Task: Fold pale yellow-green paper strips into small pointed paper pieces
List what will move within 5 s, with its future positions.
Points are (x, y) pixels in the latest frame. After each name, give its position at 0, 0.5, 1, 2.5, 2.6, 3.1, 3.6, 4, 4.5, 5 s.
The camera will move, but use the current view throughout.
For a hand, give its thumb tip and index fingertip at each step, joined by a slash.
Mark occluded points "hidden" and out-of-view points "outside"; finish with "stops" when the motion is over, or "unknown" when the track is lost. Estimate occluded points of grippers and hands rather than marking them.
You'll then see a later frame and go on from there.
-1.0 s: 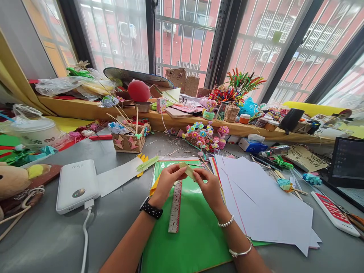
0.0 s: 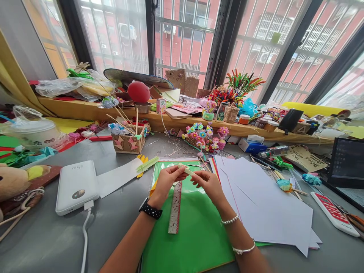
pale yellow-green folded paper strip: (188, 172) (187, 173) (193, 173) (191, 173) (188, 170) (193, 175) stops
left hand: (187, 168)/(188, 170) (190, 172)/(191, 171) (194, 177)/(194, 177) (190, 176)/(190, 183) (188, 173)/(187, 180) (193, 177)/(192, 185) (193, 177)/(192, 186) (193, 178)/(193, 186) stops
right hand: (193, 175)/(190, 175) (195, 174)/(194, 175) (201, 169)/(197, 169) (205, 166)/(201, 169) (208, 165)/(204, 168) (201, 169)/(197, 173) (199, 170)/(196, 173) (201, 170)/(196, 170) (202, 169)/(198, 171) (203, 168)/(199, 171)

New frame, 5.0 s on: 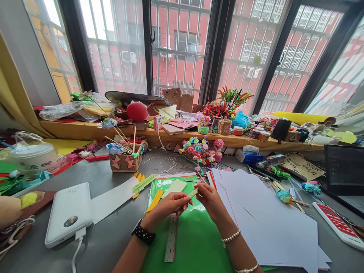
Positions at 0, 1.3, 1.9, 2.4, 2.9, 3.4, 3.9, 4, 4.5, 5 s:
pale yellow-green folded paper strip: (192, 194) (156, 186) stops
pale yellow-green rectangular paper piece: (176, 187) (183, 189) (185, 190) stops
left hand: (191, 197)/(192, 207) (180, 198)/(185, 190) (180, 194)/(188, 188) (181, 193)/(188, 186) (181, 192)/(189, 186) (181, 192)/(188, 186) (182, 191)/(189, 186) (182, 190)/(188, 184) (180, 186)/(181, 187) (181, 186)/(182, 186)
right hand: (200, 184)/(196, 188) (197, 186)/(193, 191) (198, 185)/(194, 190) (199, 185)/(197, 184) (198, 186)/(197, 185) (197, 187)/(196, 186) (197, 187)/(196, 189) (198, 187)/(197, 189) (200, 185)/(198, 186) (193, 190)/(191, 189)

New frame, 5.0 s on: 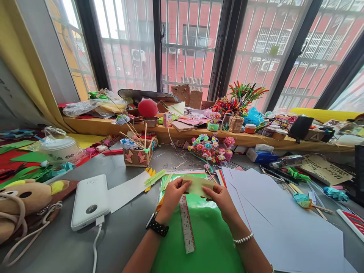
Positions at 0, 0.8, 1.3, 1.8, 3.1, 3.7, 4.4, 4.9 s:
pale yellow-green rectangular paper piece: (198, 187) (201, 181) (196, 183) (193, 183) (205, 208) (206, 207) (205, 203) (204, 203)
left hand: (191, 182)/(192, 182) (193, 182)/(194, 185) (189, 179)/(191, 182) (188, 177)/(190, 180) (203, 192)/(204, 201) (201, 190)/(200, 194) (198, 187)/(197, 192) (198, 188)/(197, 193)
right hand: (204, 187)/(201, 186) (207, 185)/(204, 177) (206, 190)/(199, 181) (206, 193)/(195, 183) (203, 188)/(201, 191) (204, 187)/(203, 192) (201, 189)/(201, 195) (200, 192)/(199, 197)

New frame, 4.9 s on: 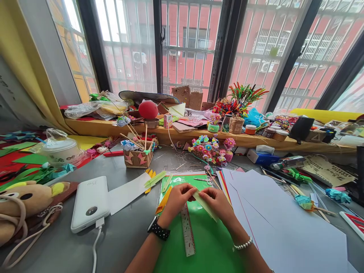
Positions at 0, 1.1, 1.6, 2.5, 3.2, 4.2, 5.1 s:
pale yellow-green rectangular paper piece: (205, 205) (202, 203) (198, 198) (196, 193) (203, 211) (198, 194) (197, 194)
left hand: (198, 189)/(197, 194) (197, 190)/(195, 196) (197, 190)/(196, 192) (195, 186)/(195, 186) (201, 195)/(200, 198) (197, 189)/(195, 193) (197, 191)/(197, 198)

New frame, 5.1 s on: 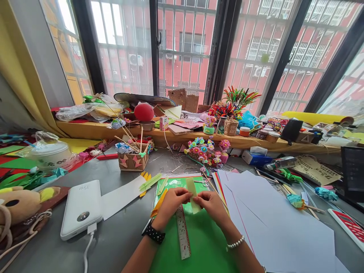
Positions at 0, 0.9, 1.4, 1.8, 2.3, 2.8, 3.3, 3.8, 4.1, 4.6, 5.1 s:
left hand: (193, 193)/(192, 199) (191, 191)/(192, 195) (194, 192)/(193, 195) (188, 187)/(188, 183) (191, 192)/(193, 194) (190, 193)/(192, 194) (184, 187)/(186, 189) (191, 194)/(193, 190) (190, 193)/(190, 195) (188, 192)/(189, 194) (191, 194)/(192, 196)
right hand: (193, 197)/(195, 204) (192, 197)/(197, 203) (192, 197)/(194, 201) (195, 197)/(195, 201) (198, 194)/(194, 194) (200, 193)/(197, 191) (203, 190)/(201, 193) (198, 194)/(195, 195) (202, 191)/(199, 193) (208, 188)/(204, 188) (197, 195)/(194, 197)

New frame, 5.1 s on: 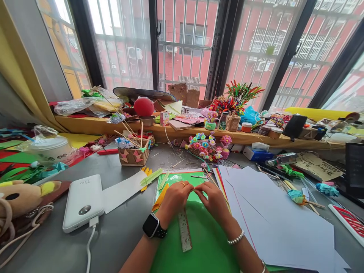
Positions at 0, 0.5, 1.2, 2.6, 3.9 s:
left hand: (192, 190)/(193, 191) (184, 183)/(186, 182) (188, 187)/(191, 189) (190, 188)/(193, 188) (198, 193)/(200, 184)
right hand: (198, 190)/(195, 192) (205, 185)/(203, 187) (201, 188)/(199, 188) (203, 187)/(199, 187) (199, 186)/(200, 195)

